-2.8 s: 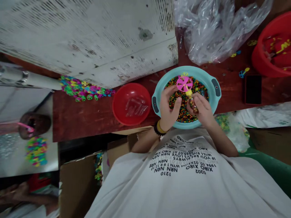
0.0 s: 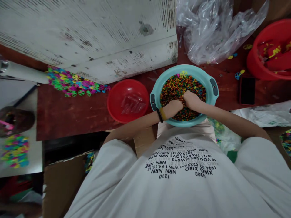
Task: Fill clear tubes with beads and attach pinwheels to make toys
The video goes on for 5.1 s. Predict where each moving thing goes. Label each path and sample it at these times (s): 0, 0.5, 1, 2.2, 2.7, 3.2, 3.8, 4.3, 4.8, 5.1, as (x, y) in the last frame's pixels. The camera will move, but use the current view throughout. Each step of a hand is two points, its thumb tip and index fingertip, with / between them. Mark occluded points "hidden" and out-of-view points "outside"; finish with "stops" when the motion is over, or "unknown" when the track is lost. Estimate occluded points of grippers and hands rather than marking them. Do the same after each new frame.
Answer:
right hand: (188, 100)/(186, 99) (185, 96)/(184, 97) (182, 94)/(181, 94) (178, 93)/(176, 88) unknown

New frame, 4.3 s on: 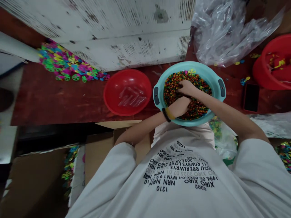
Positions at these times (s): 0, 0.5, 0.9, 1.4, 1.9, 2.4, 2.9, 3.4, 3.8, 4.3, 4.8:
clear bead tube: hidden hidden hidden hidden hidden (185, 96) (175, 92) (180, 85) (181, 90) (186, 91) (195, 97)
clear bead tube: hidden hidden hidden hidden hidden (185, 83) (190, 80) (194, 88) (195, 92) (194, 93) (207, 92)
right hand: (181, 91)/(181, 89) (181, 91)/(181, 90) (180, 92)/(179, 90) (178, 91)/(179, 90) (178, 94)/(176, 92) (185, 90)/(183, 86) (190, 87)/(188, 80) (183, 95)/(189, 92) (183, 98)/(191, 97) (183, 98)/(189, 96) (199, 92)/(199, 91)

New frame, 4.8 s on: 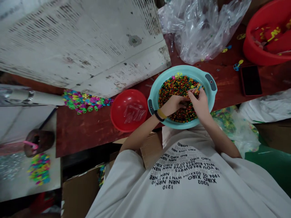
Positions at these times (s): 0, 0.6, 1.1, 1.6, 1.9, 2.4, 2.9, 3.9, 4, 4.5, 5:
clear bead tube: (187, 99) (180, 97) (192, 92) (186, 89) (189, 90) (184, 93) (183, 92) (176, 98) (177, 104) hidden hidden
clear bead tube: (197, 90) (186, 97) (200, 89) (194, 92) (198, 92) (192, 94) (194, 90) (188, 96) (189, 96) (177, 131) (194, 104)
blue pinwheel with yellow cap: hidden hidden hidden hidden hidden (182, 80) (176, 79) (167, 87) (166, 93) (143, 137) (130, 162)
right hand: (189, 93)/(190, 92) (178, 102)/(184, 101) (189, 91)/(194, 95) (185, 95)/(192, 97) (186, 93)/(193, 97) (183, 97)/(189, 99) (180, 96)/(190, 98) (175, 103)/(185, 103) (177, 107)/(186, 106) (175, 150)/(177, 139) (183, 116)/(192, 114)

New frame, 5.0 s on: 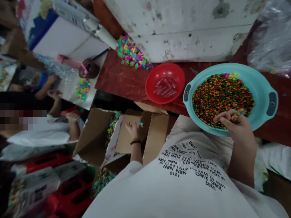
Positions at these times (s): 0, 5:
right hand: (217, 119)/(227, 121) (249, 132)/(237, 133)

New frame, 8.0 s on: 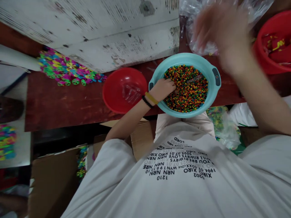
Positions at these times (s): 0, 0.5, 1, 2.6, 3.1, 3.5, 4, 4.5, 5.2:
clear bead tube: (195, 79) (195, 82) (180, 80) hidden hidden hidden hidden hidden hidden
left hand: (173, 90)/(172, 91) (172, 92)/(170, 96) (180, 93)/(181, 94) (178, 94)/(177, 96) (182, 99)/(185, 102) (188, 101)/(190, 104) (189, 100)/(191, 102) (188, 98)/(190, 99) (180, 97)/(179, 100)

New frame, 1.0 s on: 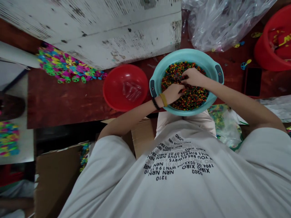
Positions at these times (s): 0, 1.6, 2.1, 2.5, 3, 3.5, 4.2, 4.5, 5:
clear bead tube: (181, 78) hidden hidden hidden hidden hidden hidden hidden (178, 69)
left hand: (181, 91)/(183, 92) (179, 92)/(178, 94) (183, 97)/(186, 100) (189, 99)/(192, 102) (190, 98)/(192, 100) (189, 96)/(191, 97) (181, 96)/(180, 99) unknown
right hand: (185, 81)/(185, 81) (189, 80)/(189, 81) (184, 80)/(183, 80) (175, 84)/(174, 84) (176, 82)/(175, 83) (177, 78)/(175, 80) (184, 74)/(182, 77) (174, 82)/(172, 83) (179, 74)/(177, 72)

